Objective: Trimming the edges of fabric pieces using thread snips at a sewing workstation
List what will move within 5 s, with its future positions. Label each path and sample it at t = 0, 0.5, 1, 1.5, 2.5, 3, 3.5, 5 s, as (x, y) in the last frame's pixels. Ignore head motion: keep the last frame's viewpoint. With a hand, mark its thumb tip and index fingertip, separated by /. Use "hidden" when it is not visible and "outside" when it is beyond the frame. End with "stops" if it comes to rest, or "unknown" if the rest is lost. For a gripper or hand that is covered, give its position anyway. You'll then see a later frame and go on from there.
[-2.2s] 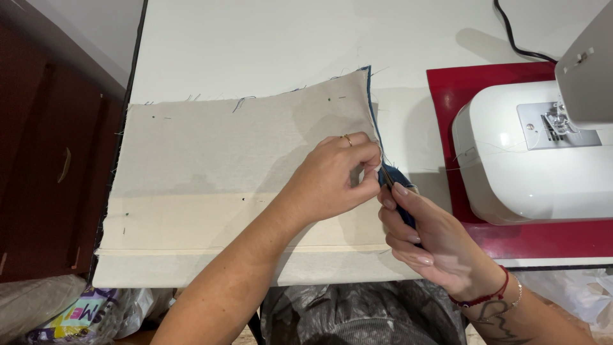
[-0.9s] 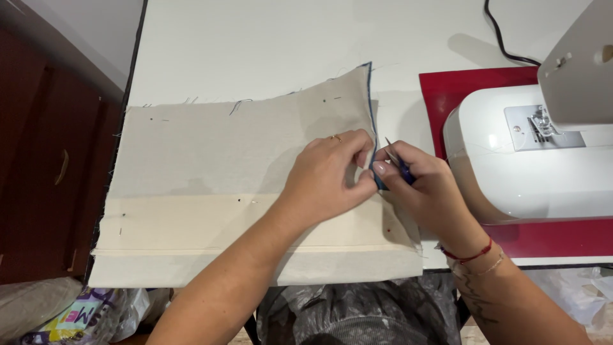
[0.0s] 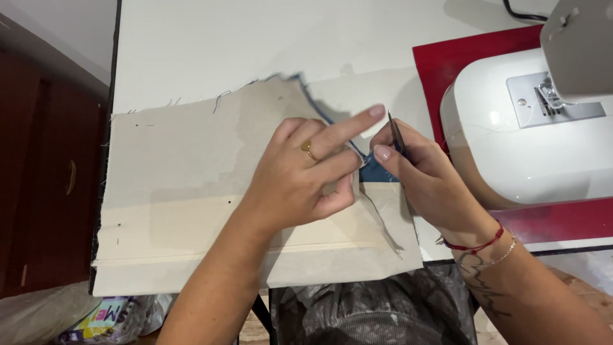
blue-handled thread snips: (399, 144) (415, 152) (399, 175) (386, 163) (400, 141) (396, 132) (396, 132) (388, 143)
left hand: (340, 162)/(341, 169) (340, 164)/(336, 167) (342, 161)/(337, 166) (342, 165)/(337, 168) (339, 161)/(333, 164) (340, 145)/(336, 160) (339, 149)/(335, 154) (382, 176)/(347, 156)
right hand: (379, 145)/(382, 163) (394, 147)/(395, 127) (380, 164)/(388, 155) (381, 156)/(382, 157) (370, 145)/(380, 161) (373, 137)/(377, 150) (374, 138)/(371, 136) (377, 154)/(376, 141)

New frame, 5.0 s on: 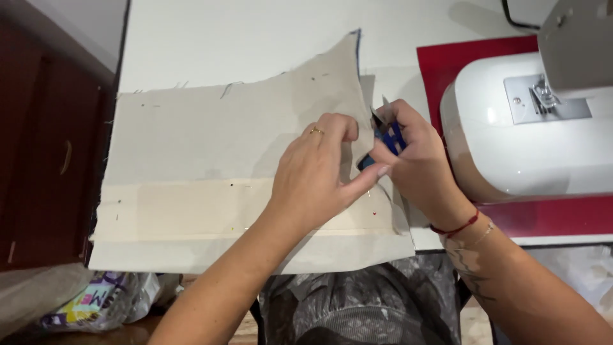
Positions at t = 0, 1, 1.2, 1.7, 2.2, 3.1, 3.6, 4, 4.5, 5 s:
blue-handled thread snips: (391, 136) (379, 139) (378, 138) (379, 134) (380, 128) (407, 130) (418, 149) (458, 197) (395, 207) (393, 205)
pinned cream and blue fabric piece: (241, 172) (224, 187) (224, 187) (225, 184) (230, 179) (240, 178) (243, 175) (251, 168) stops
left hand: (384, 166)/(351, 143) (352, 166)/(348, 152) (338, 153)/(340, 142) (339, 141)/(335, 156) (344, 149)/(342, 149) (367, 161)/(365, 137) (370, 155)/(362, 161) (362, 158)/(355, 163) (367, 157)/(361, 164) (367, 161)/(361, 166)
right hand: (379, 146)/(380, 133) (364, 145)/(365, 154) (360, 140)/(357, 149) (363, 137)/(350, 142) (365, 132)/(355, 143) (380, 136)/(385, 128) (382, 156)/(396, 152) (486, 168)/(425, 199) (393, 176)/(381, 208) (389, 174)/(380, 207)

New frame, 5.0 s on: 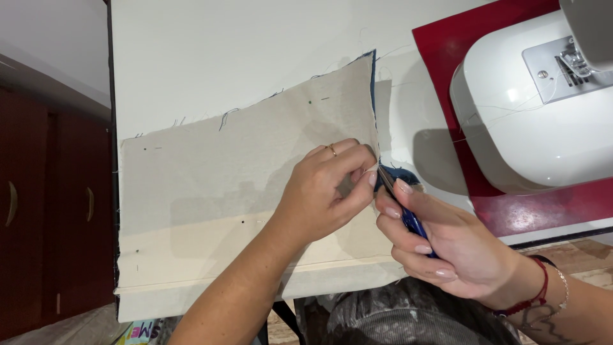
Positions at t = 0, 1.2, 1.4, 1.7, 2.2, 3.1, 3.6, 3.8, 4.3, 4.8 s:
blue-handled thread snips: (408, 216) (409, 214) (408, 212) (408, 212) (408, 208) (406, 207) (407, 204) (412, 200) (410, 212) (409, 200)
right hand: (397, 182)/(395, 219) (399, 183)/(398, 222) (399, 181)/(393, 218) (398, 177)/(394, 216) (398, 176)/(392, 213) (397, 174)/(391, 214) (397, 175)/(388, 209) (404, 173)/(391, 205) (404, 180)/(395, 222) (400, 167)/(390, 206)

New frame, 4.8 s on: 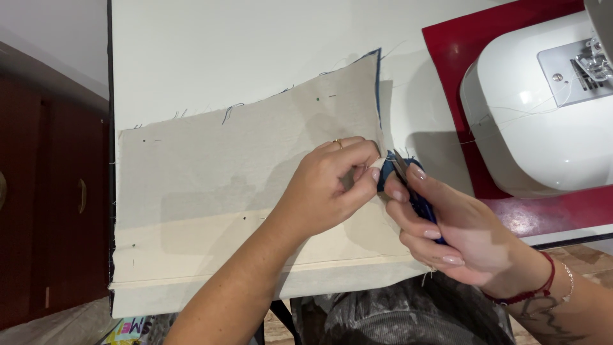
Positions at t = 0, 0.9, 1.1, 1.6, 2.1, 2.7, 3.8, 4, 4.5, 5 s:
blue-handled thread snips: (418, 199) (411, 204) (411, 204) (420, 213) (418, 155) (434, 150) (408, 199) (409, 201) (407, 200) (410, 195)
left hand: (373, 171)/(362, 181) (373, 170)/(362, 181) (372, 171)/(359, 181) (365, 170)/(354, 173) (369, 160)/(352, 172) (362, 162)/(357, 170) (366, 166)/(362, 170) stops
right hand: (410, 165)/(398, 204) (403, 172)/(394, 213) (403, 170)/(392, 211) (409, 185)/(401, 223) (388, 155)/(391, 162) (405, 141)/(404, 146) (400, 169)/(393, 208) (399, 168)/(392, 206) (400, 170)/(390, 207) (401, 166)/(393, 201)

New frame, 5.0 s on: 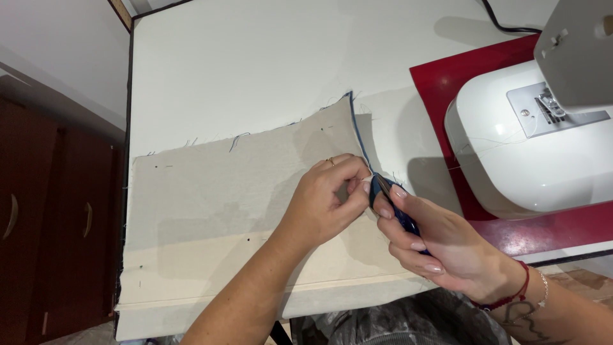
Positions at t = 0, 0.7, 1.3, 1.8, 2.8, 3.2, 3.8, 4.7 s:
blue-handled thread snips: (401, 216) (399, 218) (399, 218) (404, 210) (400, 215) (400, 214) (408, 178) (439, 217)
right hand: (392, 189)/(386, 222) (390, 190)/(383, 225) (388, 190)/(386, 225) (394, 184)/(388, 217) (390, 187)/(384, 222) (387, 184)/(386, 221) (381, 179)/(381, 179) (448, 192)/(413, 215)

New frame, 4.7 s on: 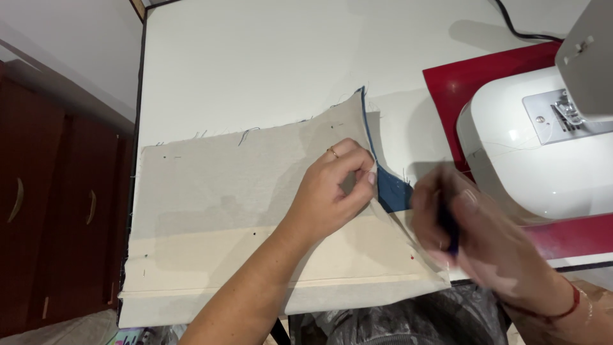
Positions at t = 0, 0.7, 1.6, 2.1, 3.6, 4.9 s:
blue-handled thread snips: (447, 222) (408, 214) (407, 213) (407, 211) (406, 210) (404, 207)
right hand: (458, 198)/(421, 219) (400, 184)/(391, 220) (397, 183)/(388, 219) (397, 182)/(390, 215) (397, 180)/(390, 217) (395, 176)/(391, 215)

